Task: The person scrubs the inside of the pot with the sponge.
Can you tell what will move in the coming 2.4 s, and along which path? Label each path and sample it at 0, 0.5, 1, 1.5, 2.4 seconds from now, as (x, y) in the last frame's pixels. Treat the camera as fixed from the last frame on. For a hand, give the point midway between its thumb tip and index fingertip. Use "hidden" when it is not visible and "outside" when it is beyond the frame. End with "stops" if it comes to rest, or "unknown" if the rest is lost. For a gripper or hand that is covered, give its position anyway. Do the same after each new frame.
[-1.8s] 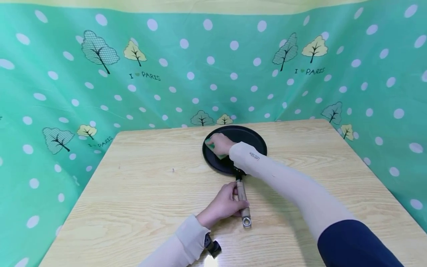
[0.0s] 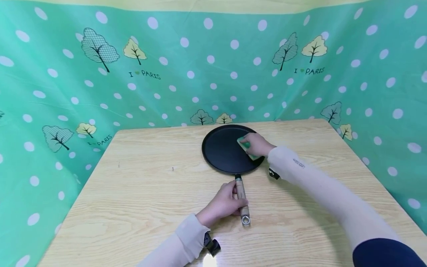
green sponge: (249, 148) (240, 157) (228, 162) (220, 158) (221, 153)
right hand: (241, 146) (231, 156) (218, 158) (208, 156) (211, 150)

